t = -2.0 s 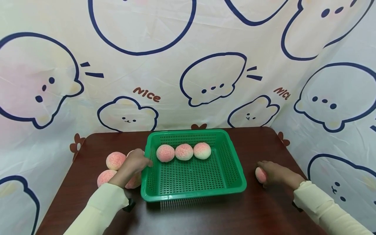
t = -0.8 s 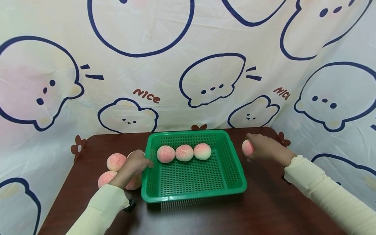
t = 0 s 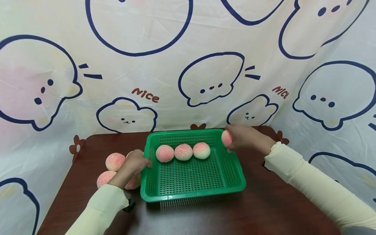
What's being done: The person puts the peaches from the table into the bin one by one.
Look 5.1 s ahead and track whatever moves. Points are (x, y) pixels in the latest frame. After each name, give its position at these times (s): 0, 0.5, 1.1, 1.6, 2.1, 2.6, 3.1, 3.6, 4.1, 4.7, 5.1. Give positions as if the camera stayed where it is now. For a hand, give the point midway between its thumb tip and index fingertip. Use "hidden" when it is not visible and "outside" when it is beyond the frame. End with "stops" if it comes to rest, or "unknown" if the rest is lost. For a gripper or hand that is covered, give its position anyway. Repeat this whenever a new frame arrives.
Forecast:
pink peach: (227, 138) (216, 139) (201, 143) (190, 149) (180, 154) (174, 159) (171, 163) (170, 165) (170, 168) stops
right hand: (223, 142) (212, 143) (197, 145) (186, 152) (175, 157) (169, 162) (168, 164) (167, 168) (168, 167) (169, 171) (167, 167)

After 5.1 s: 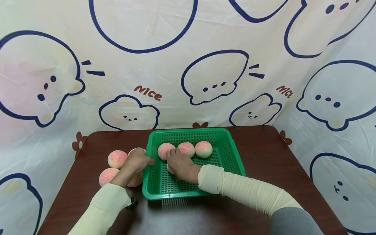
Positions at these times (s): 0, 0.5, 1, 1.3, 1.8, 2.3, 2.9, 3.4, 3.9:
right hand: (169, 166) (170, 168) (174, 162) (188, 147) (226, 139) (225, 148) stops

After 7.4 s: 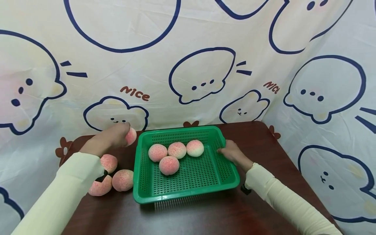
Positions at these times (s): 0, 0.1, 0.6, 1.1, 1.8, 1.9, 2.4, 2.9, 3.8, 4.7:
pink peach: (130, 136) (131, 134) (141, 130) (162, 135) (182, 143) (183, 145) (190, 153) (193, 159) (193, 161) (193, 163)
left hand: (125, 138) (125, 137) (138, 133) (159, 135) (177, 146) (179, 148) (186, 155) (186, 162) (186, 166) (188, 167)

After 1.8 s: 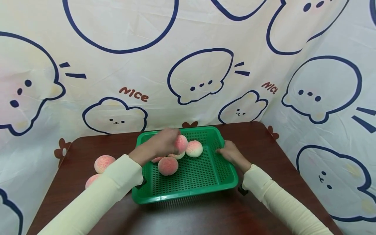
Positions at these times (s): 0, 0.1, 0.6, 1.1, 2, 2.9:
pink peach: (180, 143) (182, 145) (189, 154) (192, 160) (192, 162) (191, 164)
left hand: (176, 147) (178, 148) (185, 156) (185, 162) (184, 166) (187, 167)

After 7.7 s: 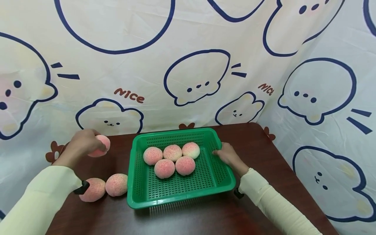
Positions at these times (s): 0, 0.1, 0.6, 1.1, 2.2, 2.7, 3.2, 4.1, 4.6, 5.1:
pink peach: (99, 146) (102, 144) (111, 138) (121, 138) (140, 145) (149, 157) (153, 165) (158, 181) (158, 187) (157, 189)
left hand: (98, 144) (100, 142) (111, 137) (123, 137) (140, 145) (147, 157) (151, 165) (155, 183) (154, 192) (153, 192)

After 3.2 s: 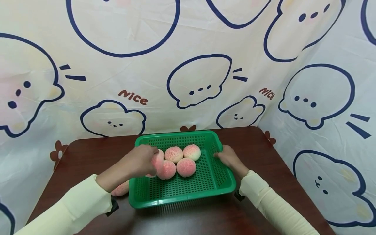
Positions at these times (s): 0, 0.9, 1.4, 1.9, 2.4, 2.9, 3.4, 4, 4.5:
pink peach: (154, 165) (159, 181) (160, 187) (158, 189) (159, 188) (159, 188) (155, 189) stops
left hand: (153, 165) (157, 182) (155, 191) (155, 192) (155, 193) (156, 193) (155, 172) (118, 160) unknown

